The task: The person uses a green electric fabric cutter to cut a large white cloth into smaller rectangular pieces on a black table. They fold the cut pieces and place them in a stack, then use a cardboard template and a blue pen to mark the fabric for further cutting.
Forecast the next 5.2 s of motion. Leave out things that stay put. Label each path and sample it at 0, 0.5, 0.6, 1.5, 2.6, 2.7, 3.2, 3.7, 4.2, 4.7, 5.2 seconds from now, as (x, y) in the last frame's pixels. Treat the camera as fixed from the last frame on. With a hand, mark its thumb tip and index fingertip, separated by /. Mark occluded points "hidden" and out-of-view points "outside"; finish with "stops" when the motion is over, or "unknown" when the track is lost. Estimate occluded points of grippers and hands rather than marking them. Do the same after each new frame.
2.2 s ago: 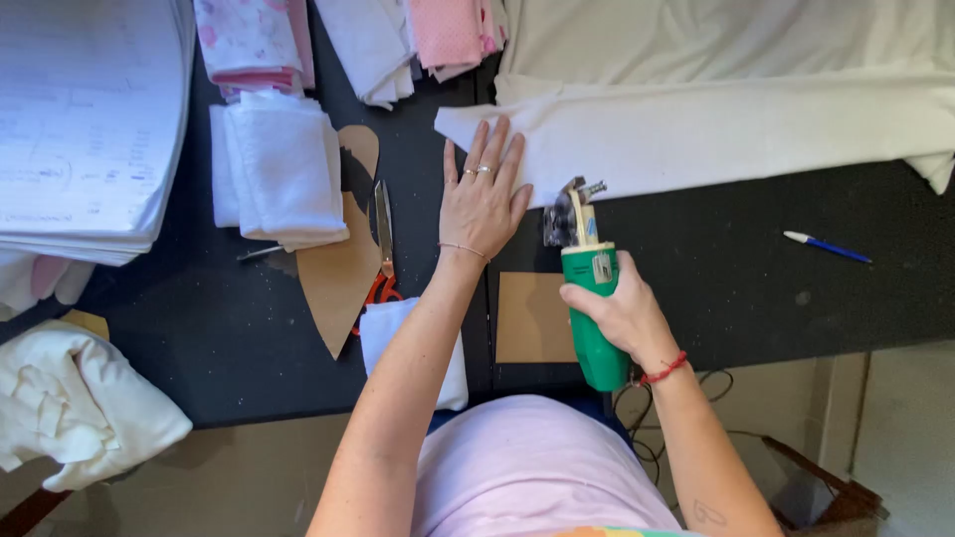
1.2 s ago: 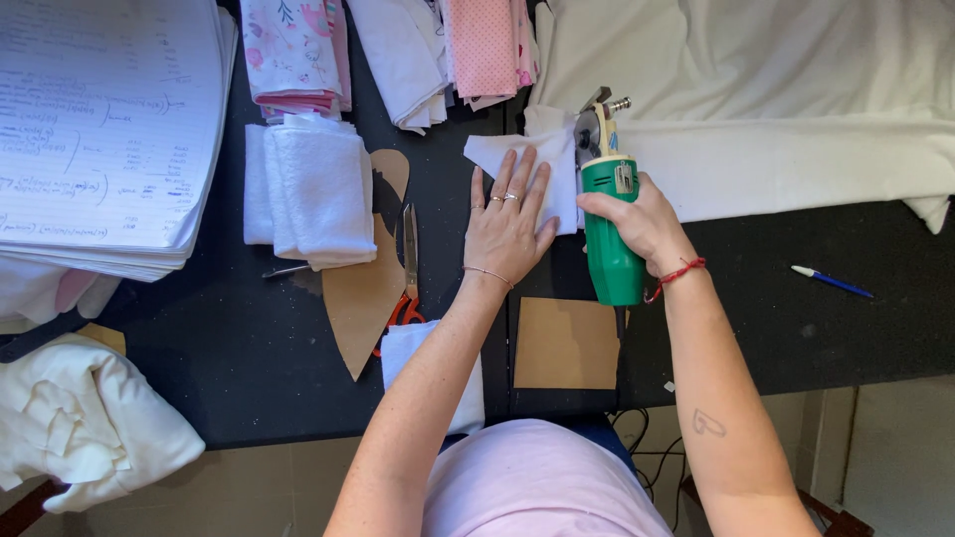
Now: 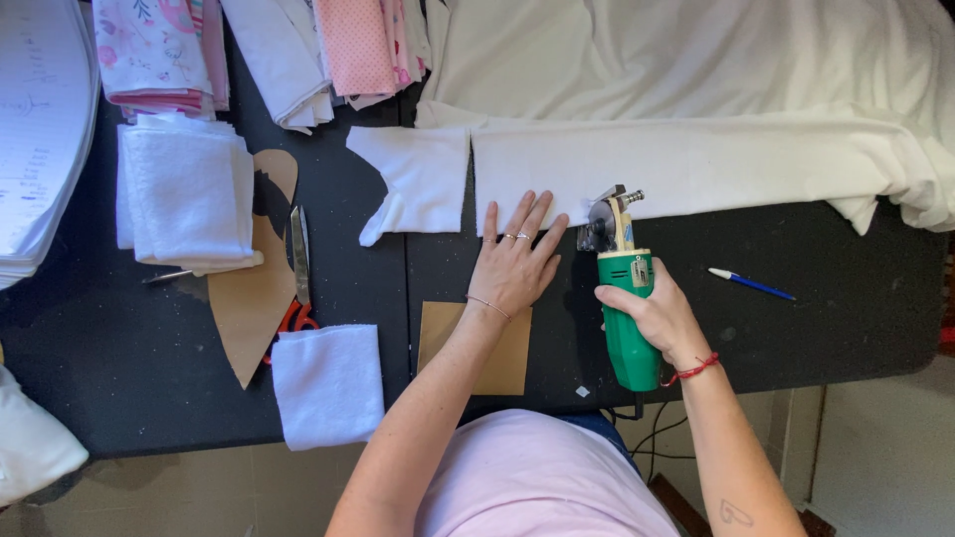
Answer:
green electric fabric cutter: (625, 291) (622, 220) (620, 197) (761, 281) (762, 168) (760, 164) (790, 97) (753, 83) (702, 76) (656, 79) (628, 82)
large white cloth: (694, 104) (692, 83) (692, 83) (744, 76) (659, 18) stops
left hand: (556, 256)/(567, 217) (558, 254)/(568, 216) (558, 254)/(568, 215) (648, 249)/(672, 202) (670, 244)/(687, 200) (667, 241)/(685, 200) (666, 236)/(682, 203) (662, 234)/(679, 198) (660, 235)/(672, 203) (603, 199)/(608, 198) (579, 177)/(586, 159)
right hand: (597, 293)/(624, 276) (566, 224)/(601, 209) (565, 201)/(601, 186) (715, 301)/(732, 275) (712, 175)/(731, 166) (717, 172)/(734, 161) (801, 136)/(773, 108) (764, 120)/(731, 93) (722, 115)/(686, 87) (681, 116)/(648, 95) (651, 118)/(626, 92)

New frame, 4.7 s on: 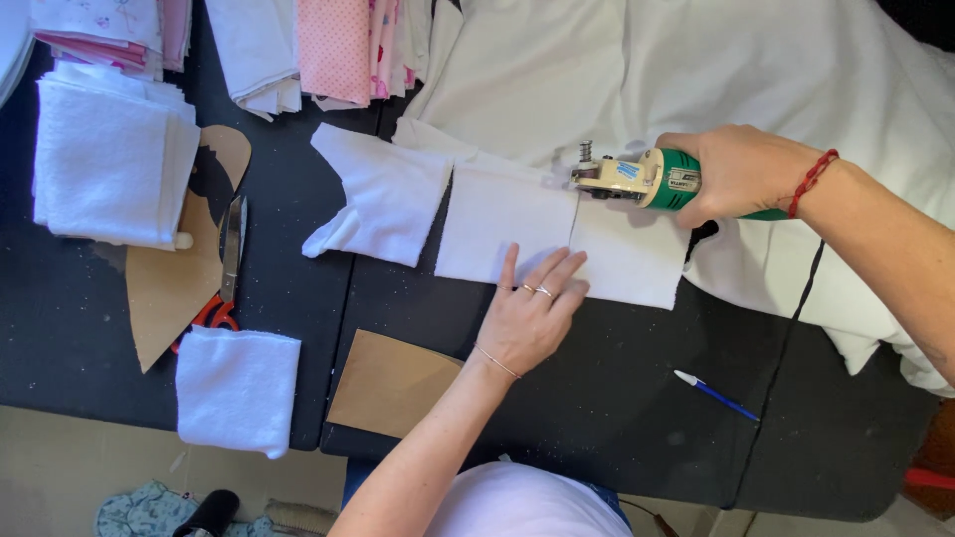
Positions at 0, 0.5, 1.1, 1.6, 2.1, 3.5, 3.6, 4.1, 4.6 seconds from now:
green electric fabric cutter: (668, 179) (637, 174) (557, 157) (526, 156) (774, 381) (613, 465) stops
white fabric square: (507, 224) (499, 226) (495, 224) (511, 233) (518, 248) (306, 434) (315, 419) (391, 354) (391, 354)
thin folded white fabric piece: (237, 389) (237, 389) (237, 389) (237, 389) (237, 389) (248, 388) (248, 388) (217, 393) (232, 385)
left hand: (572, 291)/(579, 290) (556, 256)/(568, 240) (554, 265)/(568, 234) (468, 243)/(469, 216) (488, 266)/(465, 261) (176, 406)/(152, 410) (179, 408)/(155, 412) (227, 466)/(212, 463) (240, 459)/(236, 444)
right hand: (687, 222)/(662, 182) (654, 215)/(637, 173) (578, 199)/(557, 148) (549, 209)/(531, 146) (738, 411)/(796, 367) (367, 463)/(374, 445) (322, 466)/(319, 443) (223, 453)/(243, 434) (251, 443)/(259, 434)

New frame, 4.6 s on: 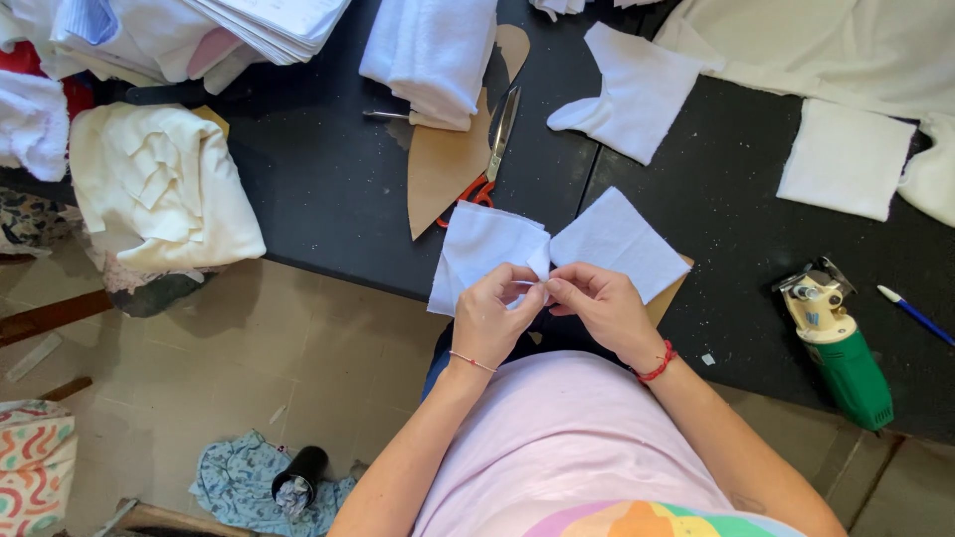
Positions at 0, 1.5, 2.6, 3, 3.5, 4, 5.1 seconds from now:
white fabric square: (619, 243) (619, 243) (627, 260) (630, 266) (640, 261) (708, 249) (569, 233)
thin folded white fabric piece: (492, 257) (755, 269) (606, 277) (530, 270) (534, 268) (525, 264) hidden
left hand: (545, 291)/(536, 282) (755, 307)/(771, 290) (522, 316)/(536, 325) (421, 276)/(436, 285) (475, 280)/(452, 291) (452, 308)/(458, 277) (573, 236)/(550, 228)
right hand: (549, 282)/(544, 282) (828, 330)/(882, 288) (642, 291)/(638, 284) (623, 238)/(646, 226) (628, 240)/(653, 218) (721, 238)/(751, 212) (622, 256)/(628, 217)

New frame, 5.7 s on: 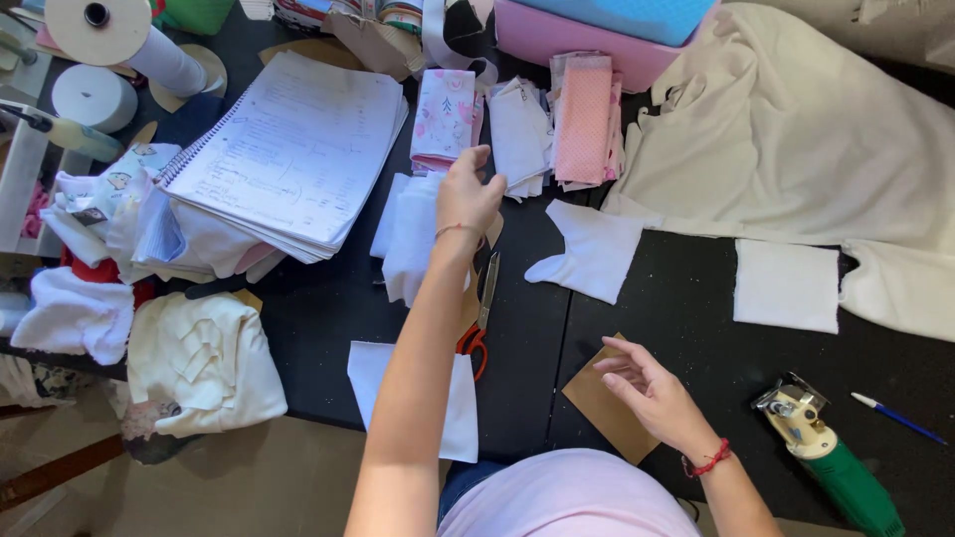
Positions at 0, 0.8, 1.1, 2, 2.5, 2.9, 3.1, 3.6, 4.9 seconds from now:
white fabric square: (786, 285) (786, 285) (786, 285) (803, 288) (786, 325) (503, 441) (503, 441) (503, 441) (527, 376)
thin folded white fabric piece: (410, 400) (410, 400) (410, 400) (417, 392) (389, 398) (426, 429) (497, 439) (558, 447) (528, 383)
bundle of folded white fabric: (519, 137) (449, 80) (441, 107) (439, 120) stops
left hand: (499, 178)/(488, 149) (444, 91)/(431, 71) (427, 121)/(397, 77) (472, 409)/(463, 404) (394, 413)/(387, 408) (428, 427)/(387, 383) (493, 426)/(493, 407) (523, 492)/(530, 486) (508, 366)/(511, 344)
right hand: (608, 379)/(602, 342) (618, 364)/(613, 331) (625, 370)/(619, 336) (829, 300)/(849, 300) (790, 296)/(824, 284) (553, 398)/(572, 339) (517, 461)/(510, 363) (583, 434)/(565, 432) (571, 341)/(571, 299)

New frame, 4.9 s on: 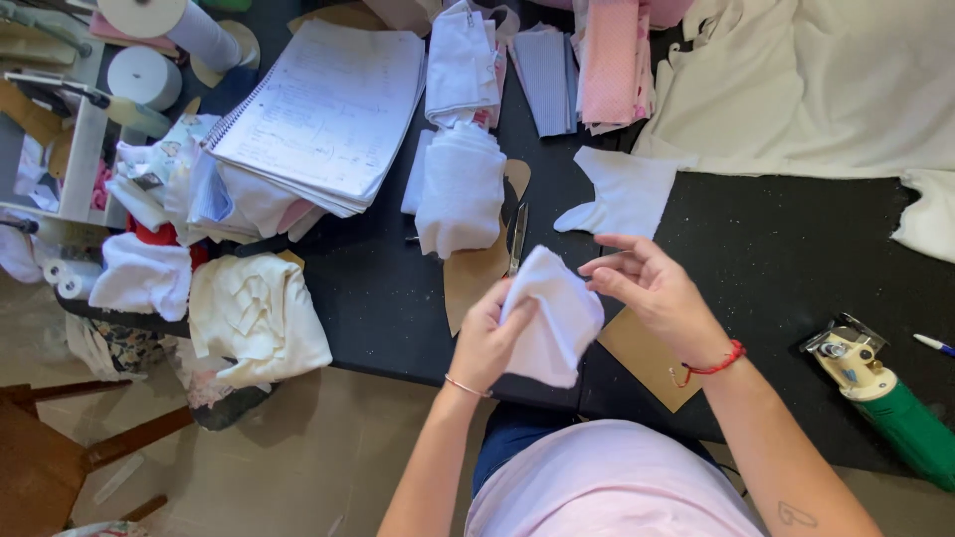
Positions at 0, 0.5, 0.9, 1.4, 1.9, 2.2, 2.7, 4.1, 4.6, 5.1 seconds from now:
green electric fabric cutter: (883, 403) (883, 403) (883, 403) (883, 403) (883, 403) (883, 403) (883, 403) outside (819, 253) (754, 205)
irregular white fabric scrap: (627, 194) (627, 194) (627, 194) (627, 194) (627, 194) (627, 194) (627, 194) (637, 194) (614, 234) (609, 246)
white fabric square: (552, 313) (463, 181) (462, 194) stops
thin folded white fabric piece: (552, 316) (464, 175) hidden hidden hidden hidden hidden hidden hidden hidden
bundle of blue striped fabric: (545, 81) (545, 81) (547, 74) (524, 20) (465, 54) (465, 84) stops
left hand: (532, 303)/(536, 283) (476, 199)/(436, 154) (560, 101)/(535, 80) (530, 23)/(518, 32) (476, 103)/(452, 64) (615, 209)/(619, 174) (803, 265)/(803, 267) (865, 260)/(853, 262) (678, 281)/(673, 269) (651, 254)/(647, 258)
right hand: (595, 274)/(595, 236) (658, 288)/(656, 263) (644, 259)/(636, 241) (660, 261)/(649, 249) (656, 276)/(651, 252) (696, 300)/(690, 275) outside/(949, 364) outside (817, 279)/(815, 241) (749, 237)/(749, 195)

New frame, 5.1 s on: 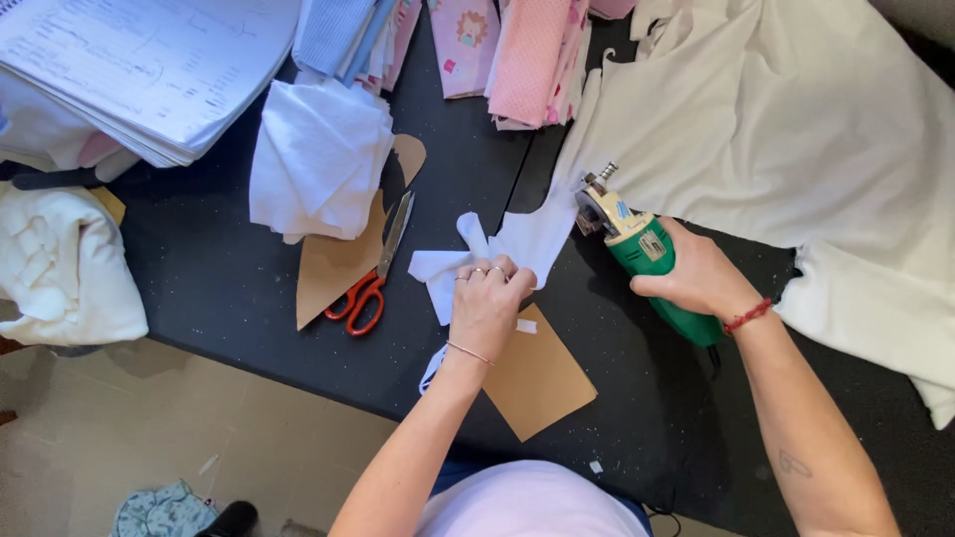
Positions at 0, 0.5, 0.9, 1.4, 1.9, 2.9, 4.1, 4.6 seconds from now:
green electric fabric cutter: (642, 251) (613, 303) (623, 381) (666, 417) (698, 448) (714, 470) stops
large white cloth: (776, 142) (776, 142) (776, 142) (776, 142) (776, 142) (776, 142) (743, 158) (894, 162)
irregular white fabric scrap: (500, 254) (373, 409) (233, 440) (349, 348) hidden hidden hidden hidden
left hand: (528, 279)/(523, 284) (257, 451)/(271, 449) (135, 513)/(174, 450) (317, 377)/(310, 368) (277, 412)/(261, 406) (770, 222)/(747, 216) (868, 259)/(867, 255) outside
right hand: (624, 287)/(641, 237) (589, 342)/(601, 284) (589, 423)/(608, 381) (623, 453)/(661, 436) (665, 492)/(722, 463) outside outside outside

